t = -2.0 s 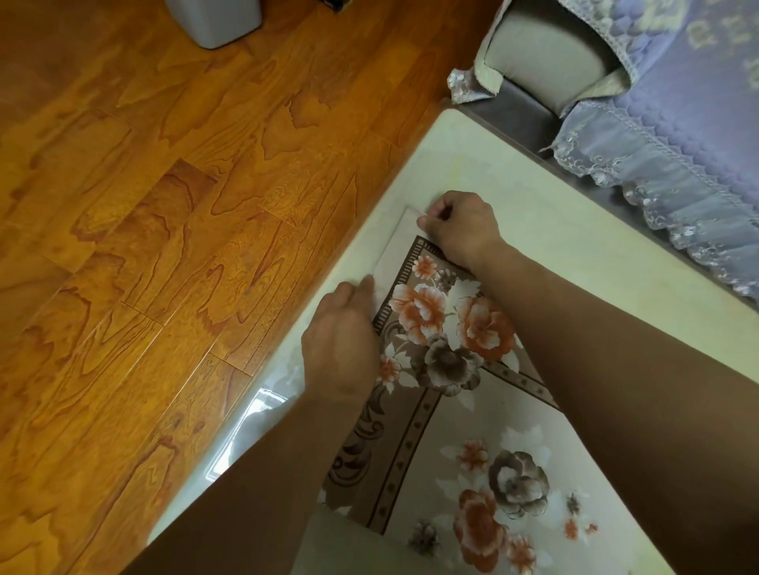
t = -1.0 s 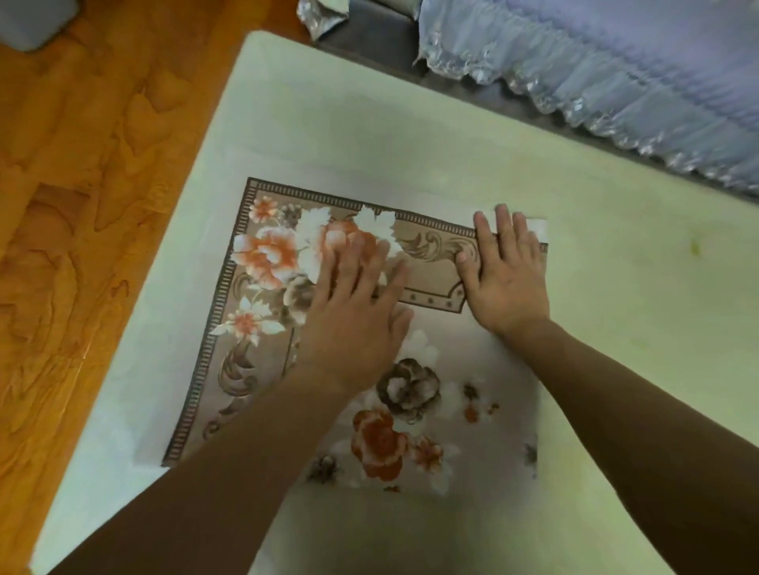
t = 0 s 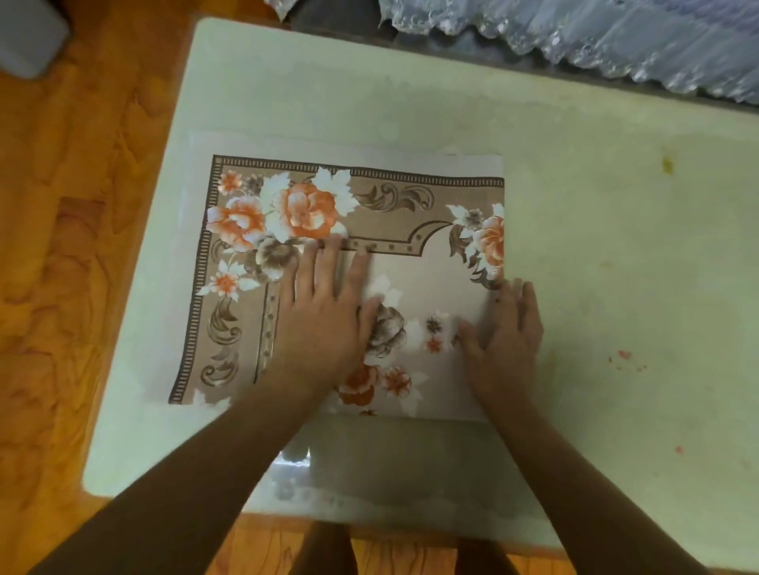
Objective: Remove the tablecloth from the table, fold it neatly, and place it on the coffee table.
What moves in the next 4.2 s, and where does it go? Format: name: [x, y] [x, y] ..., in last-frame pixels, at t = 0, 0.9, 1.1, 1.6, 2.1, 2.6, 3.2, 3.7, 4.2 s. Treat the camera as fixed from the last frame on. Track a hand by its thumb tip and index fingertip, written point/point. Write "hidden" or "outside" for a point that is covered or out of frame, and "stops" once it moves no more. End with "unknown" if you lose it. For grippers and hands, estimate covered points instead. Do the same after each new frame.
brown floral tablecloth: [338, 279] [454, 361] [450, 358] [411, 370] [351, 360] [357, 347] stops
left hand: [372, 294]/[357, 249] [344, 461]/[351, 448] [285, 470]/[284, 468] [515, 528]/[471, 402] [272, 402]/[287, 385] [339, 439]/[324, 385] [346, 437]/[331, 384] [345, 439]/[332, 387] [290, 384]/[314, 352]
right hand: [462, 319]/[508, 284] [600, 408]/[591, 413] [601, 410]/[596, 407] [441, 391]/[454, 392] [388, 372]/[388, 362] [390, 386]/[384, 355] [297, 235]/[304, 187] [422, 263]/[425, 218] [427, 400]/[445, 389]

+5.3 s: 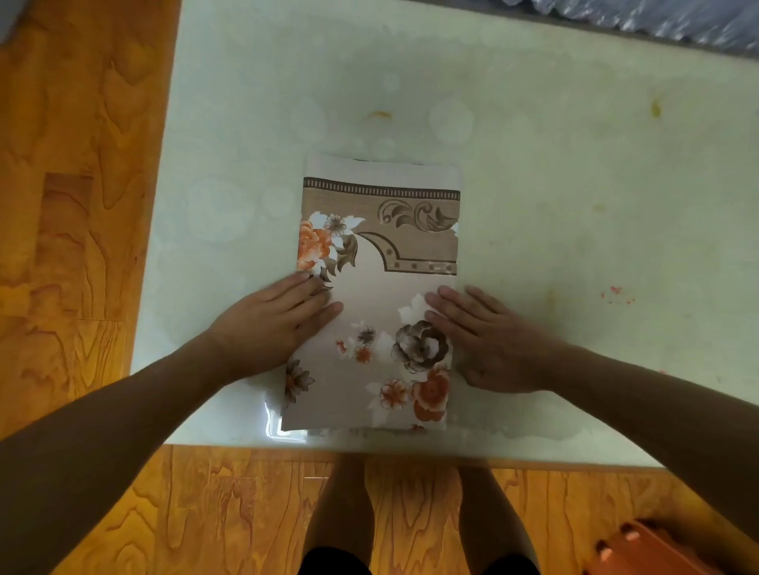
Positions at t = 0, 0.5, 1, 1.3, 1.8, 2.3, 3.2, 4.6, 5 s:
brown floral tablecloth: [375, 294] [372, 275] [379, 224] [383, 222] [380, 223] [378, 222] [528, 322] outside outside
left hand: [302, 326]/[332, 298] [299, 262]/[323, 273] [304, 219]/[304, 241] [310, 222]/[296, 222] [409, 257]/[382, 193] [325, 219]/[287, 200] [507, 277]/[501, 263] outside [734, 442]/[730, 440]
right hand: [456, 365]/[432, 308] [443, 298]/[437, 282] [453, 237]/[445, 254] [457, 238]/[468, 245] [389, 201]/[399, 166] [410, 212]/[429, 175] [644, 361]/[558, 324] outside unknown

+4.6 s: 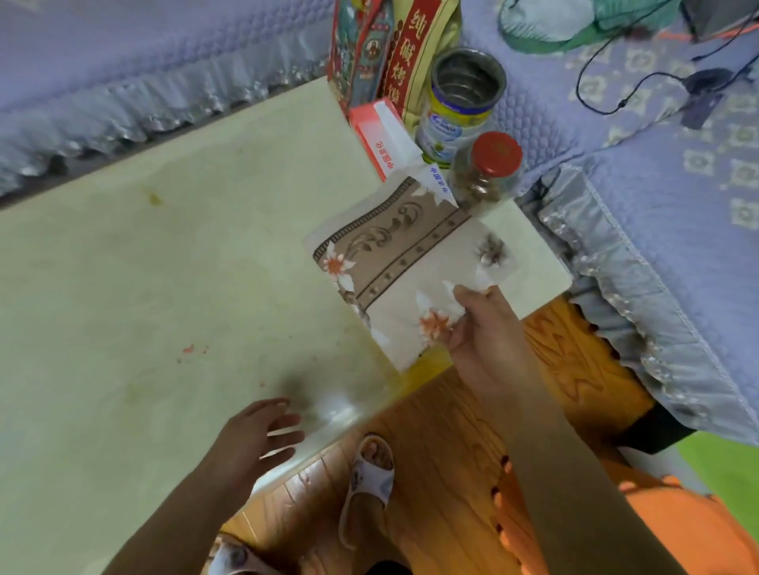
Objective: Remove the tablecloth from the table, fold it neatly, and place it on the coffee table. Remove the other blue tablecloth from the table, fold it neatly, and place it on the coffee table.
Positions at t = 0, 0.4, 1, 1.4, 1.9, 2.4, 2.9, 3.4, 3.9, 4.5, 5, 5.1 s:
brown floral tablecloth: [409, 263] [408, 303] [406, 366] hidden hidden hidden hidden hidden hidden hidden hidden hidden
left hand: [283, 409]/[291, 405] [273, 428]/[282, 424] outside unknown

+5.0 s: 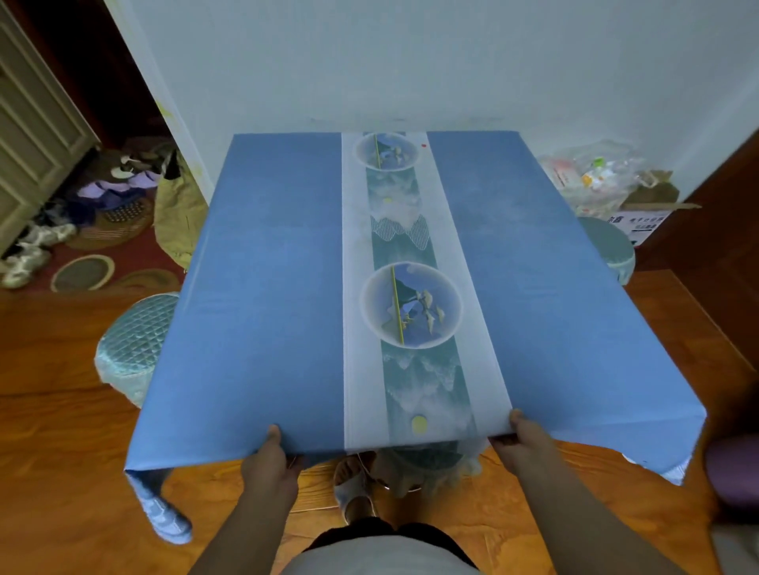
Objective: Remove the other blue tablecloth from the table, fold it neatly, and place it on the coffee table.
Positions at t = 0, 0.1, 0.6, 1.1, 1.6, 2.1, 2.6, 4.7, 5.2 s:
blue tablecloth with pale center stripe: [406, 285] [404, 283] [401, 289] [385, 288] [360, 298] [349, 308] [408, 282] [464, 306] [423, 367]
left hand: [282, 426]/[271, 430] [281, 426]/[275, 425] [184, 540]/[187, 541] [131, 503]/[131, 511] [36, 539]/[62, 517] [4, 531]/[41, 517] [216, 269]/[237, 251] [315, 460]/[332, 474] outside
right hand: [502, 408]/[502, 408] [501, 406]/[503, 408] [457, 507]/[455, 510] [314, 568]/[311, 571] outside outside [400, 569]/[390, 571] outside outside

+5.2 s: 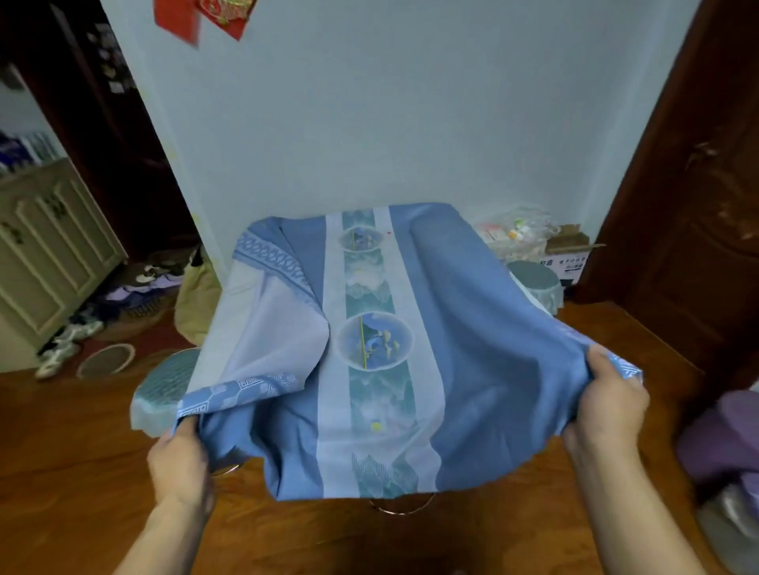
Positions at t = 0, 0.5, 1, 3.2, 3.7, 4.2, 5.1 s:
blue tablecloth with pale center stripe: [379, 332] [375, 425] [401, 546] hidden hidden hidden hidden
left hand: [199, 413]/[205, 410] outside outside unknown
right hand: [587, 344]/[584, 347] outside unknown

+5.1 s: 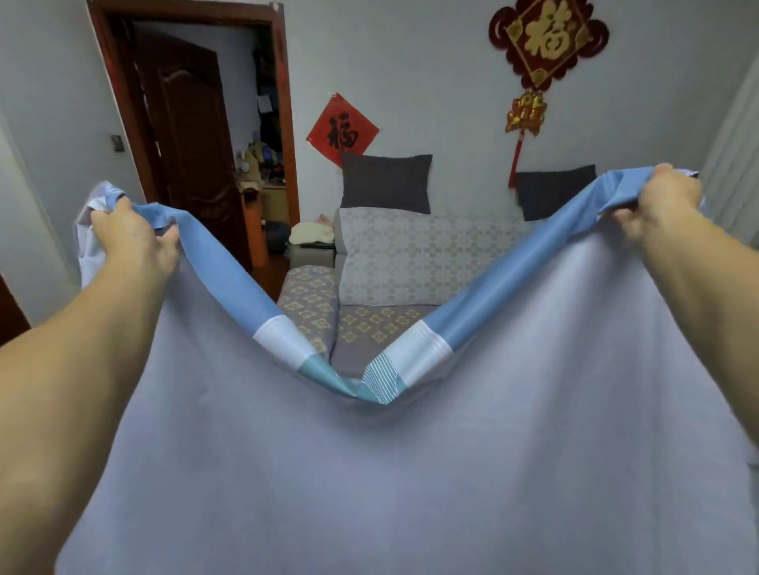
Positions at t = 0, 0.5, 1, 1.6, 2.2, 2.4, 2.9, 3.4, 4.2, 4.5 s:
blue tablecloth with pale center stripe: [391, 462] outside [379, 537] [390, 560] [390, 560] [390, 560] outside outside outside outside
left hand: [119, 201]/[117, 207] [284, 505]/[294, 503] [287, 335]/[267, 341] outside outside outside outside outside outside outside
right hand: [655, 177]/[650, 173] [512, 498]/[511, 493] [505, 328]/[498, 334] outside outside outside outside outside outside outside

